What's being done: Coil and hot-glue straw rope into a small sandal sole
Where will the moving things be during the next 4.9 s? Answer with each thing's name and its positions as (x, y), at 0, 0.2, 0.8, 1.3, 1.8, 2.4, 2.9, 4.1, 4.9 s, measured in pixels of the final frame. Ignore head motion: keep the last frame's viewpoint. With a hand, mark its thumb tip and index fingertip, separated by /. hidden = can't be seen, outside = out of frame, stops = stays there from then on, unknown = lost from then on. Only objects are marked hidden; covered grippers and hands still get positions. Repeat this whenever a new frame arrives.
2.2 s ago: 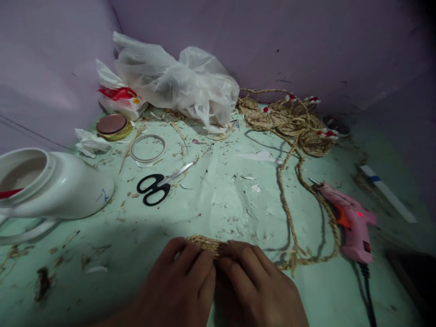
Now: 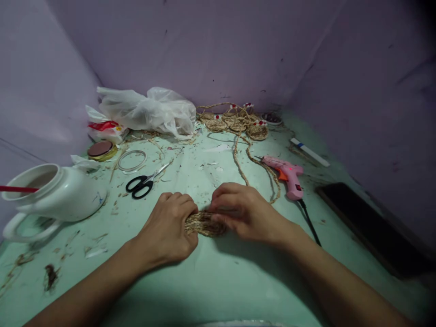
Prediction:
coiled straw rope sandal sole: (203, 223) (196, 224) (195, 223) (196, 219) stops
right hand: (213, 217)/(208, 216) (204, 236)/(200, 230) (200, 232)/(195, 230) (196, 229)/(194, 228) (197, 225)/(194, 224) stops

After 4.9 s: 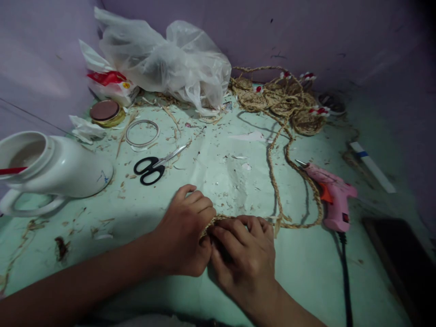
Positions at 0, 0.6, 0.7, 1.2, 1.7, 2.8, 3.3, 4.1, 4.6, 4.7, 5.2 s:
coiled straw rope sandal sole: (211, 227) (208, 226) (207, 224) (199, 226) (199, 228) (210, 242) (212, 239) (217, 234) (217, 221) (218, 227) (238, 242)
left hand: (206, 238)/(209, 232) (200, 236)/(213, 205) (194, 220)/(204, 187) (172, 215)/(175, 224) (181, 228)/(179, 237) (201, 229)/(201, 222) (203, 238)/(208, 222) (204, 230)/(207, 220) (207, 222)/(207, 210) (210, 232)/(209, 211) (233, 252)/(225, 243)
right hand: (214, 238)/(210, 235) (213, 236)/(208, 230) (213, 236)/(209, 230) (212, 240)/(209, 232) (213, 240)/(206, 239) (256, 206)/(247, 209) (248, 218)/(238, 219) (253, 212)/(241, 205) (238, 219)/(229, 207) (241, 217)/(230, 213) (254, 203)/(240, 214)

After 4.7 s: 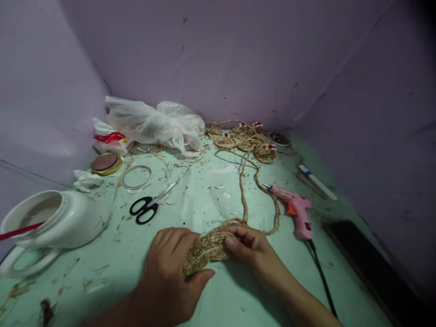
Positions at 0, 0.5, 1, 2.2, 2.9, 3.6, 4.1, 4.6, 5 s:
coiled straw rope sandal sole: (206, 250) (222, 259) (221, 262) (228, 269) (209, 253) (196, 242) (187, 245) stops
pink hot glue gun: (295, 205) (295, 205) (295, 205) (295, 205) (295, 205) (286, 188) (238, 215) (245, 221) (285, 206)
left hand: (203, 260)/(200, 239) (223, 274)/(217, 269) (231, 278)/(215, 277) (147, 216)/(140, 188) unknown
right hand: (224, 238)/(218, 238) (230, 224)/(225, 238) (223, 233)/(220, 235) (233, 224)/(225, 234) (309, 218)/(310, 220) (281, 196)/(284, 202) (241, 235)/(231, 232) (258, 240)/(242, 239) (305, 229)/(276, 218)

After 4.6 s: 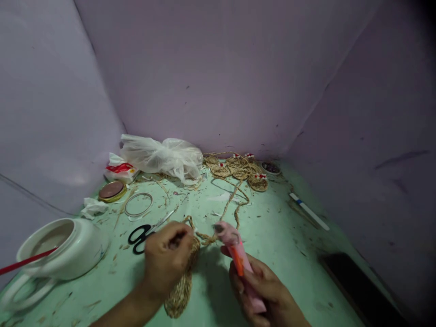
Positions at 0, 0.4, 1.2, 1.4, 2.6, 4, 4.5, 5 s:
coiled straw rope sandal sole: (181, 283) (181, 283) (181, 283) (181, 283) (176, 261) (172, 271) (181, 261) (187, 265)
pink hot glue gun: (236, 252) (274, 237) (235, 258) (235, 259) (263, 241) (293, 108) (246, 242) (262, 264)
left hand: (188, 230)/(191, 238) (147, 204)/(150, 191) (180, 224)/(185, 228) (179, 225)/(176, 237) (187, 264)/(183, 253) (180, 289)/(190, 265) (193, 271)/(200, 251) (194, 276)/(197, 262)
right hand: (244, 270)/(231, 270) (290, 261)/(263, 249) (258, 277)/(220, 281) (256, 276)/(218, 283) (260, 266)/(250, 250) (285, 119)/(287, 118) (246, 258)/(238, 256) (265, 289)/(258, 278)

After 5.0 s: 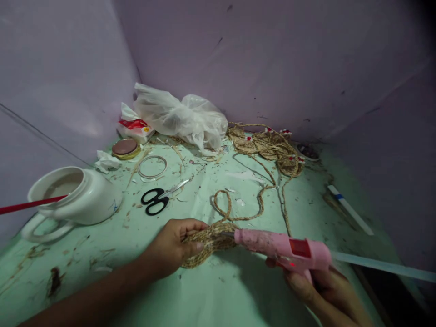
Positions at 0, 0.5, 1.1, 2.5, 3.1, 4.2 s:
pink hot glue gun: (286, 253) (278, 252) (279, 249) (290, 247) (297, 246) (307, 248)
left hand: (208, 250)/(210, 234) (206, 252)/(212, 240) (208, 252)/(212, 242) (204, 245)/(209, 235) (206, 244)/(208, 233) (205, 238)/(202, 223)
right hand: (287, 280)/(277, 265) (279, 275)/(269, 261) (280, 267)/(268, 262) (292, 264)/(295, 282) (299, 265)/(317, 291) (308, 265)/(326, 292)

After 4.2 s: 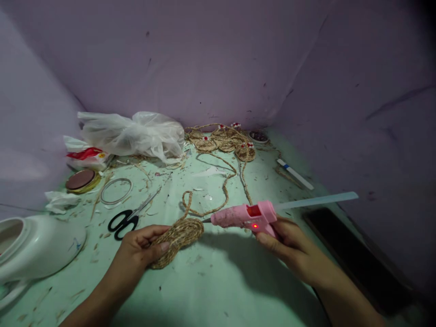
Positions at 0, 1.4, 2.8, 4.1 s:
coiled straw rope sandal sole: (176, 241) hidden (161, 283) (176, 277)
right hand: (253, 232)/(272, 249) (256, 229)/(262, 240) (171, 232)/(151, 229) (213, 261)/(197, 254)

